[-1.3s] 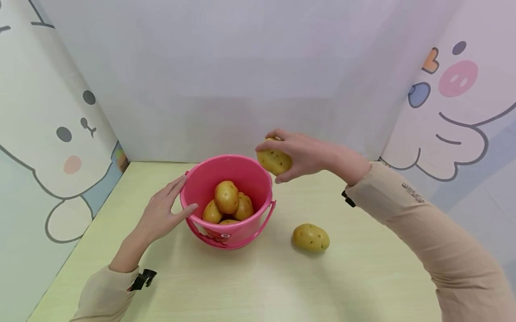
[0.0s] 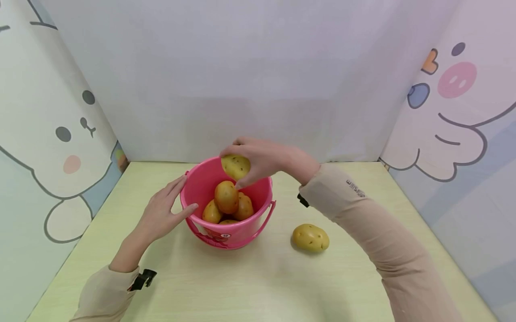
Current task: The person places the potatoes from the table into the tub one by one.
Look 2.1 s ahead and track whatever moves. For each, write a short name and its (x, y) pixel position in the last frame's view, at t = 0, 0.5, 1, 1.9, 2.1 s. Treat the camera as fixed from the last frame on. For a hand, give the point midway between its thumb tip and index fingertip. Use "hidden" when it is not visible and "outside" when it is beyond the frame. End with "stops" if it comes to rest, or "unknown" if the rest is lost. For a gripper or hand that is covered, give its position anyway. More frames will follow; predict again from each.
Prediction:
yellow potato: (235, 165) (223, 163) (218, 162) (222, 172) (239, 184)
right hand: (228, 174) (212, 168) (205, 164) (210, 172) unknown

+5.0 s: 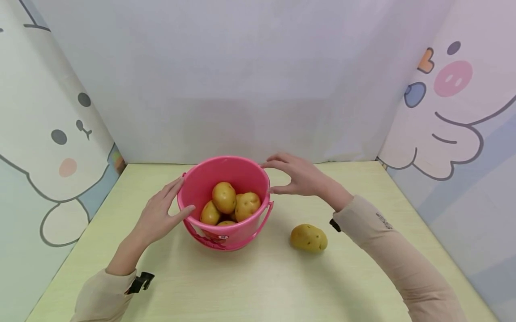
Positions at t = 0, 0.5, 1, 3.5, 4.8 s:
yellow potato: (309, 238) (309, 238) (309, 238) (306, 239) (307, 226)
right hand: (266, 181) (281, 191) (291, 203) (300, 245) (304, 231)

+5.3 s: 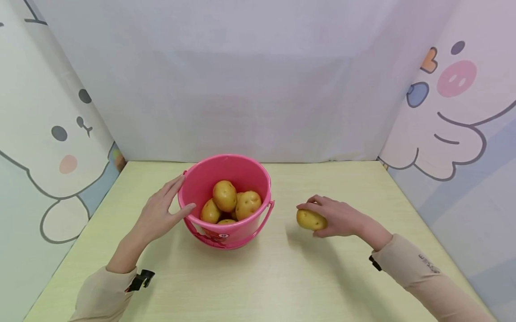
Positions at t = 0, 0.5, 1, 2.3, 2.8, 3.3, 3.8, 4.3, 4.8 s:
yellow potato: (312, 218) (315, 213) (315, 212) (312, 201) (309, 195) (304, 190) (294, 187) (281, 183) (264, 178)
right hand: (308, 224) (311, 219) (310, 219) (308, 207) (304, 201) (298, 197) (288, 193) (274, 189) (258, 185)

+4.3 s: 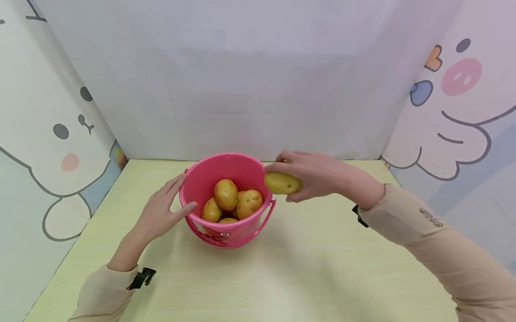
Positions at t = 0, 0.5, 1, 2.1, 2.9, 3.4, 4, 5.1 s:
yellow potato: (283, 182) (266, 177) (253, 174) (227, 168) (222, 163) (220, 167) (220, 214) (220, 214)
right hand: (276, 188) (259, 184) (246, 181) (219, 175) (210, 168) (207, 171) (211, 171) (234, 171)

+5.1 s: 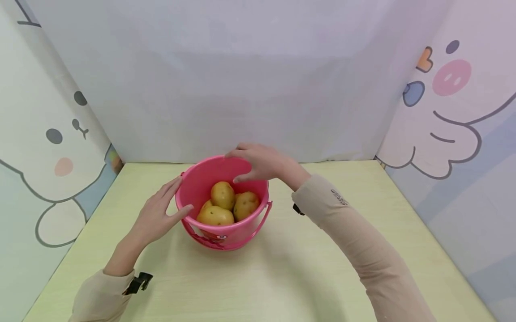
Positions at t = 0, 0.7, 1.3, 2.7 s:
right hand: (229, 173) (240, 183) (253, 189) (296, 201)

